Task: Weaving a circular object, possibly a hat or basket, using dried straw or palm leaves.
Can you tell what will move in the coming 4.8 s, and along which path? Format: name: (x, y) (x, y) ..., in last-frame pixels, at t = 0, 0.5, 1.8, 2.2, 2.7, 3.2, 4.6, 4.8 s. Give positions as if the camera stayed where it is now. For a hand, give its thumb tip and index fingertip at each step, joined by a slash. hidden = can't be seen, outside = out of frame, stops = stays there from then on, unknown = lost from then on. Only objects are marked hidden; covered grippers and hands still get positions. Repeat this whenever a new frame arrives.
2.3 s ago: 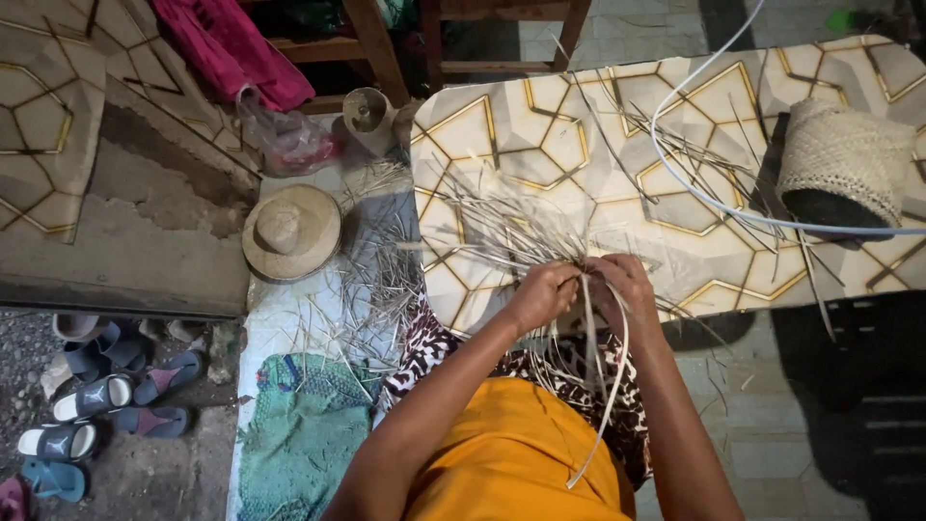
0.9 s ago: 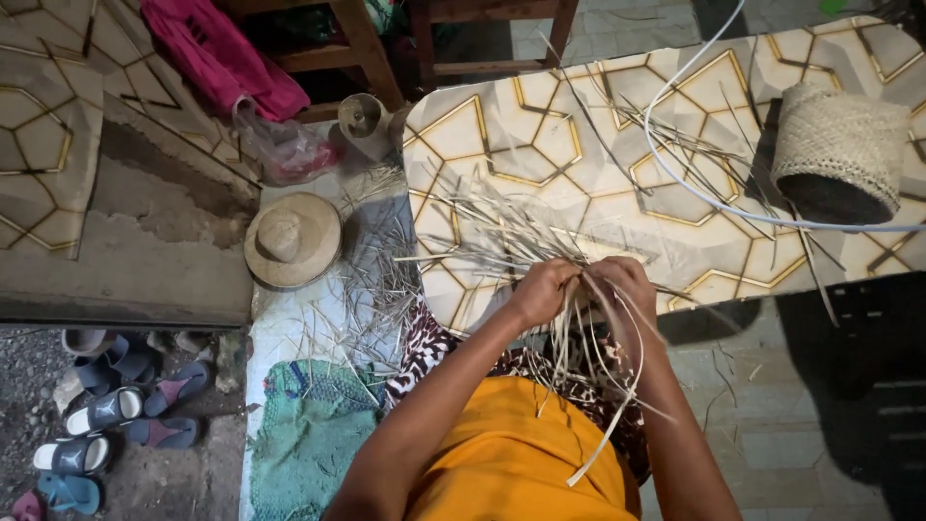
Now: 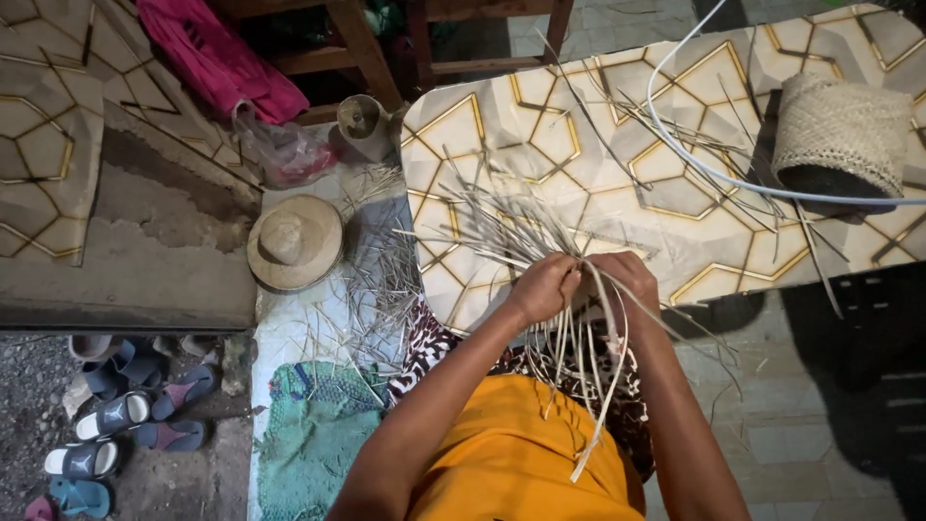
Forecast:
partly woven straw piece with loose strands: (572, 259) (571, 261) (558, 240) (549, 240) (550, 241) (554, 235) (560, 243) (568, 238)
left hand: (579, 278)/(570, 282) (576, 275)/(574, 277) (568, 244)/(558, 251) (558, 255)/(553, 264) (558, 251)/(551, 267) (562, 253)/(548, 251) (562, 258)/(564, 252) (570, 258)/(572, 244)
right hand: (587, 271)/(587, 262) (589, 276)/(591, 259) (619, 317)/(645, 259) (669, 369)/(634, 318) (643, 209)/(624, 177) (570, 239)/(569, 222) (577, 250)/(576, 246) (569, 259)/(573, 253)

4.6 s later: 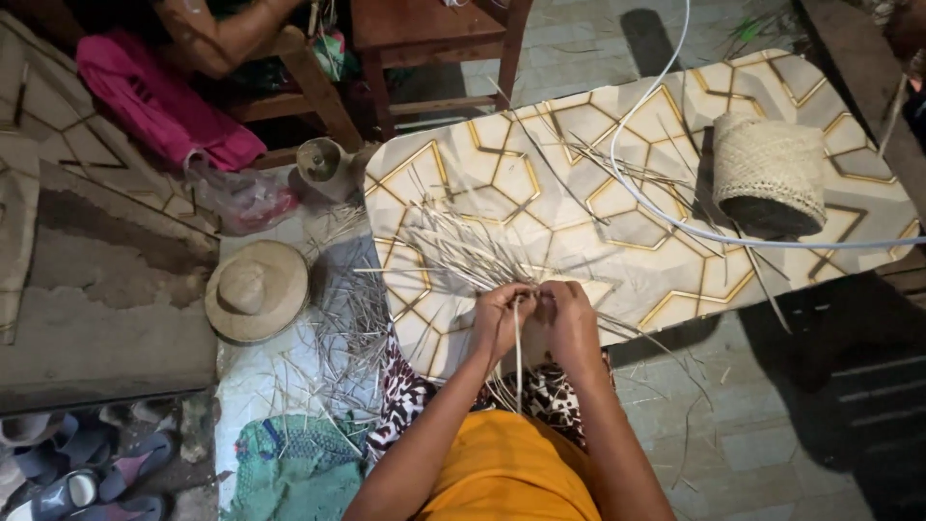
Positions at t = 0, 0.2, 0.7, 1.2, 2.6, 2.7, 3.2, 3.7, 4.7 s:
partly woven straw piece with loose strands: (530, 285) (537, 281) (538, 283) (540, 286) (552, 294) (552, 293) (543, 300) (540, 301) (530, 304)
left hand: (533, 298)/(534, 291) (541, 301)/(542, 287) (536, 295)/(530, 290) (539, 291)/(530, 292) (545, 300)/(545, 307) (546, 305)/(543, 308) (535, 316)/(534, 316) (526, 315)/(524, 314) (521, 321)/(520, 324)
right hand: (547, 295)/(546, 290) (541, 303)/(544, 297) (549, 291)/(552, 286) (552, 299)/(559, 298) (557, 315)/(561, 327) (557, 315)/(559, 328) (548, 323)/(546, 333) (538, 328)/(540, 335) (535, 337)/(546, 343)

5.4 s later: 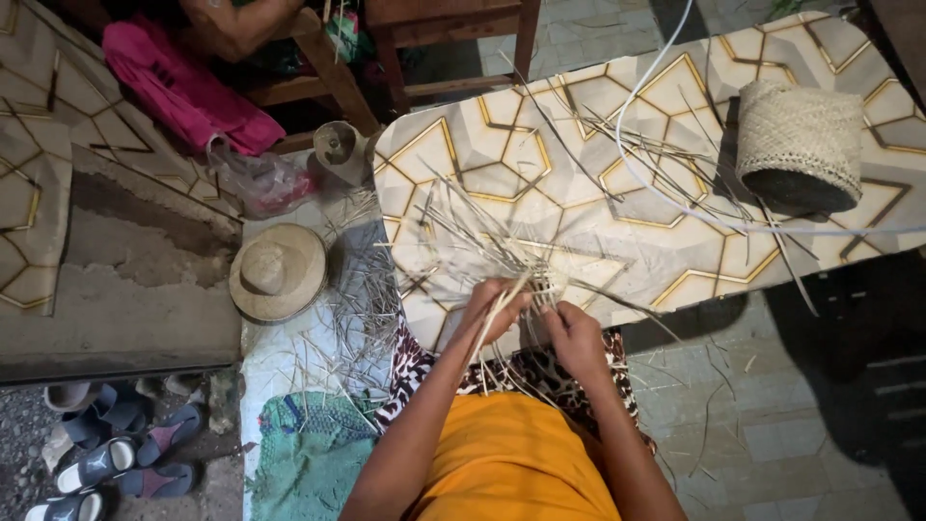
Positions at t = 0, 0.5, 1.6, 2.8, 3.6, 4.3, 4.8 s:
partly woven straw piece with loose strands: (538, 282) (539, 274) (538, 262) (544, 266) stops
left hand: (522, 296)/(526, 297) (517, 288)/(513, 291) (533, 278)/(533, 285) (536, 275)/(535, 282) (547, 284)/(549, 290) (541, 273)/(550, 273) (552, 287)/(552, 283)
right hand: (543, 310)/(551, 327) (548, 293)/(548, 316) (564, 287)/(561, 304) (553, 295)/(561, 258) (563, 283)/(555, 271) (547, 296)/(542, 288) (553, 280)/(563, 273)

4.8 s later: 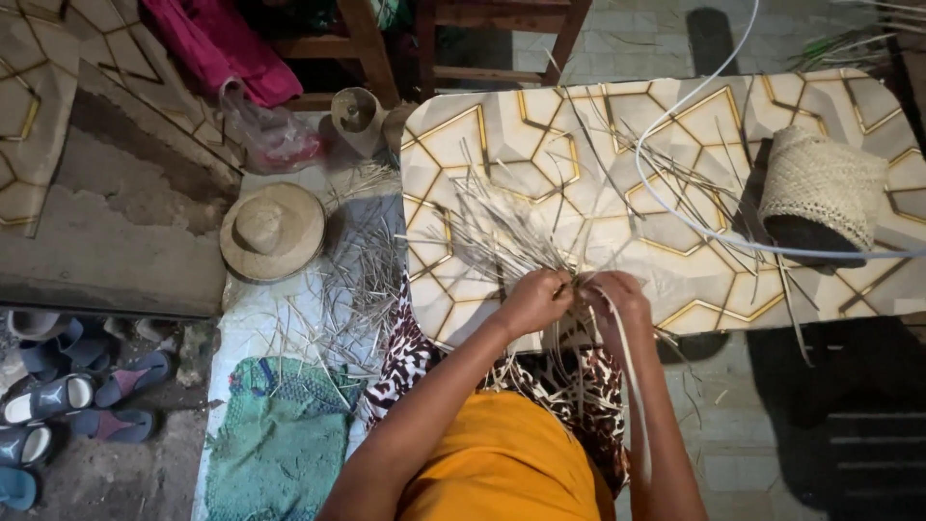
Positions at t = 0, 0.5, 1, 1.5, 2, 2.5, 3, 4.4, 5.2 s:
right hand: (578, 288)/(588, 282) (577, 296)/(576, 296) (589, 290)/(587, 287) (584, 291)/(584, 281) (583, 302)/(582, 300) (585, 302)/(586, 298) (592, 291)/(594, 283) (590, 295)/(588, 284) (555, 338)/(554, 330)

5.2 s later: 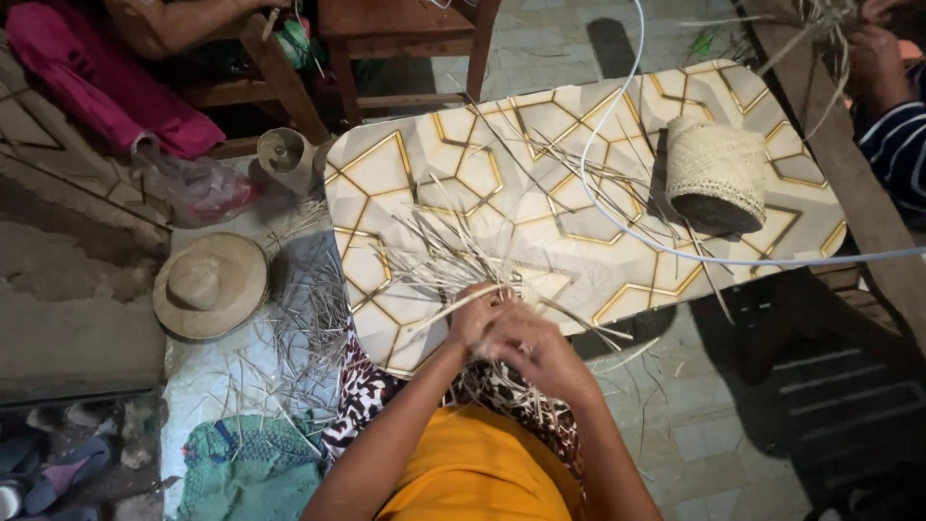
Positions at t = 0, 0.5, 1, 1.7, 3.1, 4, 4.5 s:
left hand: (510, 300)/(511, 307) (518, 297)/(507, 313) (509, 285)/(503, 292) (388, 326)/(390, 285) (505, 312)/(495, 318) (492, 306)/(495, 304) (511, 302)/(505, 325)
right hand: (491, 346)/(488, 338) (520, 317)/(531, 339) (513, 316)/(518, 334) (510, 307)/(516, 329) (513, 306)/(515, 323) (509, 315)/(509, 329) (507, 318)/(508, 334)

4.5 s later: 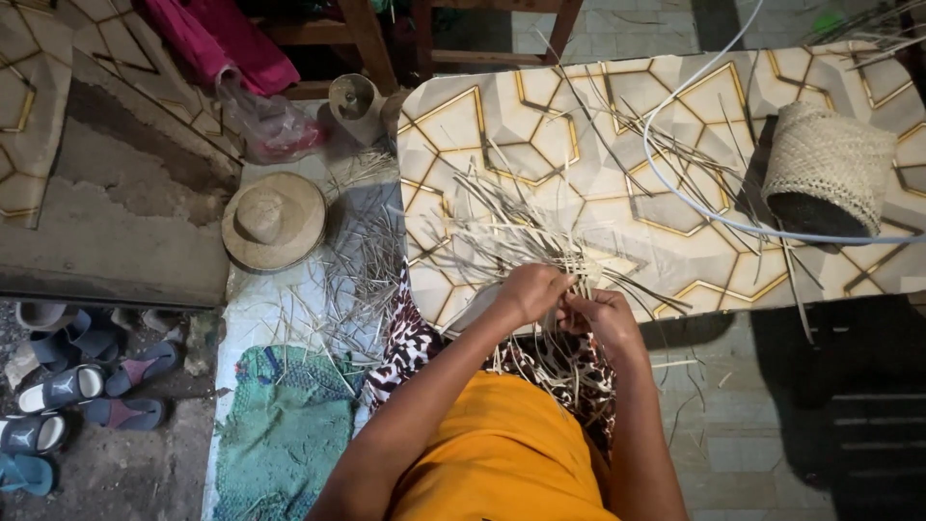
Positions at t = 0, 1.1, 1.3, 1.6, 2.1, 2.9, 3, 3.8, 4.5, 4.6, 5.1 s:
left hand: (576, 280)/(564, 302) (567, 290)/(568, 285) (566, 286)/(572, 284) (572, 284)/(574, 283) (570, 283)/(578, 280) (573, 292)/(580, 287) (573, 283)/(581, 278) (569, 277)/(570, 276) (577, 297)/(584, 291) stops
right hand: (568, 295)/(567, 312) (605, 292)/(601, 280) (597, 283)/(587, 280) (595, 281)/(590, 280) (602, 283)/(595, 279) (583, 291)/(581, 288) (577, 294)/(580, 290) (580, 293)/(582, 286) (584, 283)/(586, 283) (591, 290)/(593, 285) (592, 294)/(584, 294)

